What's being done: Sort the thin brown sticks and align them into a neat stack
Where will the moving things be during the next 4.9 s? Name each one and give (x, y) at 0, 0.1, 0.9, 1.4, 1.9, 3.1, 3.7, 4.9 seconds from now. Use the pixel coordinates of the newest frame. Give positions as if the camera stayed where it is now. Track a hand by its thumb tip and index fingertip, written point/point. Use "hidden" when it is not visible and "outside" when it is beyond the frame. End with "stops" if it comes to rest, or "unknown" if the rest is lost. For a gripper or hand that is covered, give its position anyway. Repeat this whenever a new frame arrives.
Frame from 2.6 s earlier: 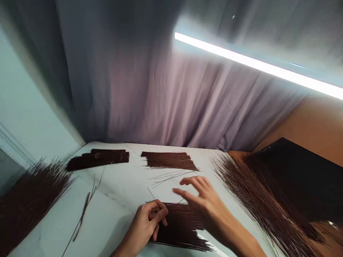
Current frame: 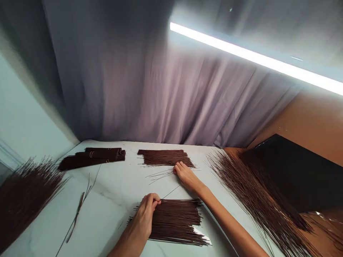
thin brown stick: (167, 195) (168, 196) (162, 196) (161, 195) (166, 206) (162, 200) (164, 200) (165, 196)
thin brown stick: (163, 176) (163, 174) (157, 193) (153, 191) (157, 198) (157, 194) (148, 196) (160, 201)
left hand: (155, 202)/(161, 208) (156, 200)/(161, 210) (163, 197)/(163, 205) (162, 195)/(163, 203) (167, 206)/(166, 221) (164, 199)/(160, 218) (164, 198)/(161, 207) (166, 202)/(161, 210)
right hand: (178, 170)/(175, 173) (179, 169)/(177, 172) (178, 205)/(170, 203) (174, 207)/(166, 205) (174, 199)/(174, 206) (171, 200)/(168, 208) (174, 207)/(176, 214) (177, 189)/(173, 195)

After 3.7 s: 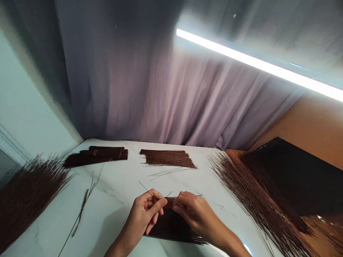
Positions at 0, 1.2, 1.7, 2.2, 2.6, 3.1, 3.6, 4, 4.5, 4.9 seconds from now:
thin brown stick: (151, 194) (162, 200) (161, 198) hidden hidden hidden hidden hidden hidden hidden
thin brown stick: hidden hidden hidden hidden hidden (164, 175) (166, 177) (176, 171) (158, 188) (155, 190)
left hand: (166, 197)/(163, 205) (168, 200)/(162, 209) (166, 197)/(164, 205) (164, 210)/(168, 211) (164, 208)/(168, 213) (161, 206)/(168, 209) (165, 203)/(167, 213) (161, 196)/(164, 201) (164, 197)/(164, 205) (164, 194)/(165, 203)
right hand: (176, 205)/(178, 212) (178, 188)/(175, 194) unknown

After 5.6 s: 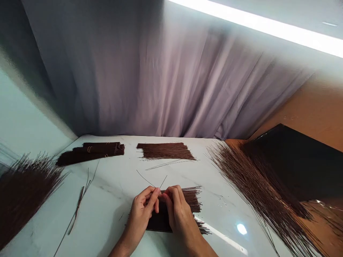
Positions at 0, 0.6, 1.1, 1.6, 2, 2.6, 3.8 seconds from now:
thin brown stick: (161, 187) (159, 187) (160, 187) (170, 209) (170, 207) (167, 202) (165, 204)
thin brown stick: (152, 186) (150, 185) (151, 184) (161, 196) (161, 194) (158, 191) (152, 196)
left hand: (161, 189)/(160, 201) (159, 188)/(161, 199) (160, 189)/(161, 201) (175, 212)/(169, 231) (173, 209)/(170, 225) (172, 203)/(166, 221) (167, 204)/(163, 211)
right hand: (168, 195)/(164, 195) (172, 198)/(167, 201) (171, 199)/(167, 203) (178, 197)/(177, 207) (176, 202)/(177, 211) (177, 193)/(175, 201) (189, 188)/(190, 197)

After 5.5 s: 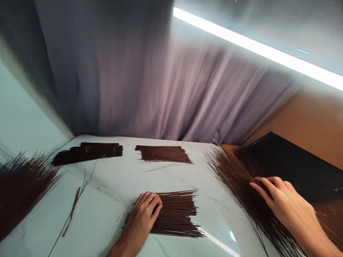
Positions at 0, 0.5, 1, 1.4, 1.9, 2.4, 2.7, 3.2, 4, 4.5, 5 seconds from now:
thin brown stick: hidden hidden hidden hidden hidden (162, 185) (160, 187) (161, 190) (163, 196) (169, 206) (173, 211)
thin brown stick: hidden hidden (158, 164) (158, 163) (159, 162) (167, 188) (155, 186) (152, 187) (150, 190) (160, 191) (164, 202)
left hand: (159, 203)/(164, 207) (156, 197)/(161, 203) (159, 198)/(164, 204) (159, 200)/(163, 206) (159, 200)/(164, 206) (154, 192)/(159, 190) (160, 193)/(163, 196) (161, 193)/(162, 203) (163, 199)/(162, 217) (168, 201)/(162, 221) (173, 212)/(167, 233)

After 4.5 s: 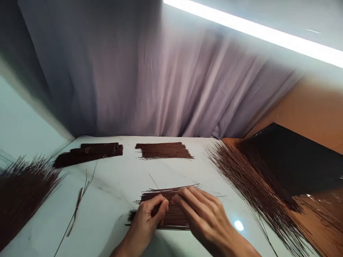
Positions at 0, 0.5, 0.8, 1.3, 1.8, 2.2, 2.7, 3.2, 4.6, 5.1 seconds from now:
thin brown stick: (168, 203) (172, 208) (164, 207) (164, 203) (162, 203) (160, 204) (161, 198) (162, 198) (168, 199) (166, 204)
thin brown stick: (159, 190) (163, 200) (154, 190) (154, 188) (150, 191) (151, 192) (154, 197) (154, 197) (162, 190) (158, 193)
left hand: (167, 199)/(162, 219) (172, 210)/(167, 231) (163, 197)/(162, 213) (162, 193)/(162, 208) (164, 197)/(161, 206) (166, 203)/(162, 210) (163, 201)/(161, 206) (161, 199)/(160, 206) (165, 194)/(166, 200) (161, 193)/(165, 201)
right hand: (185, 210)/(170, 204) (172, 193)/(174, 202) (175, 205)/(172, 214) (178, 203)/(175, 211) (178, 203)/(178, 211) (181, 191)/(171, 187) (168, 191)/(168, 191) (171, 192)/(170, 192) (151, 226)/(152, 228) (160, 225)/(157, 236)

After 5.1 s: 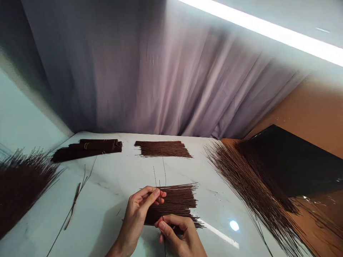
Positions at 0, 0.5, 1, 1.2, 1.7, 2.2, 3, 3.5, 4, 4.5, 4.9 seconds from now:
thin brown stick: hidden hidden hidden hidden (163, 185) (158, 186) (156, 181) (157, 181) (160, 183) (166, 195) (164, 191)
thin brown stick: hidden hidden hidden hidden hidden (174, 156) (146, 178) (146, 178) (147, 179) (152, 181) (158, 183)
left hand: (160, 189)/(164, 197) (160, 197)/(165, 198) (160, 197)/(164, 201) (160, 193)/(164, 198) (160, 191)/(164, 197) (158, 187)/(160, 194) (157, 181)/(160, 192) (159, 181)/(160, 189) (160, 185)/(161, 197) (163, 187)/(162, 200) (166, 197)/(161, 215)
right hand: (158, 220)/(154, 231) (266, 189)/(261, 189) (204, 161)/(202, 157) (175, 154)/(174, 151) (173, 155)/(172, 150) (191, 158)/(189, 159) (173, 194)/(167, 192) (174, 192)/(168, 193) (173, 192)/(169, 198) (173, 206)/(168, 211) (169, 181)/(168, 187)

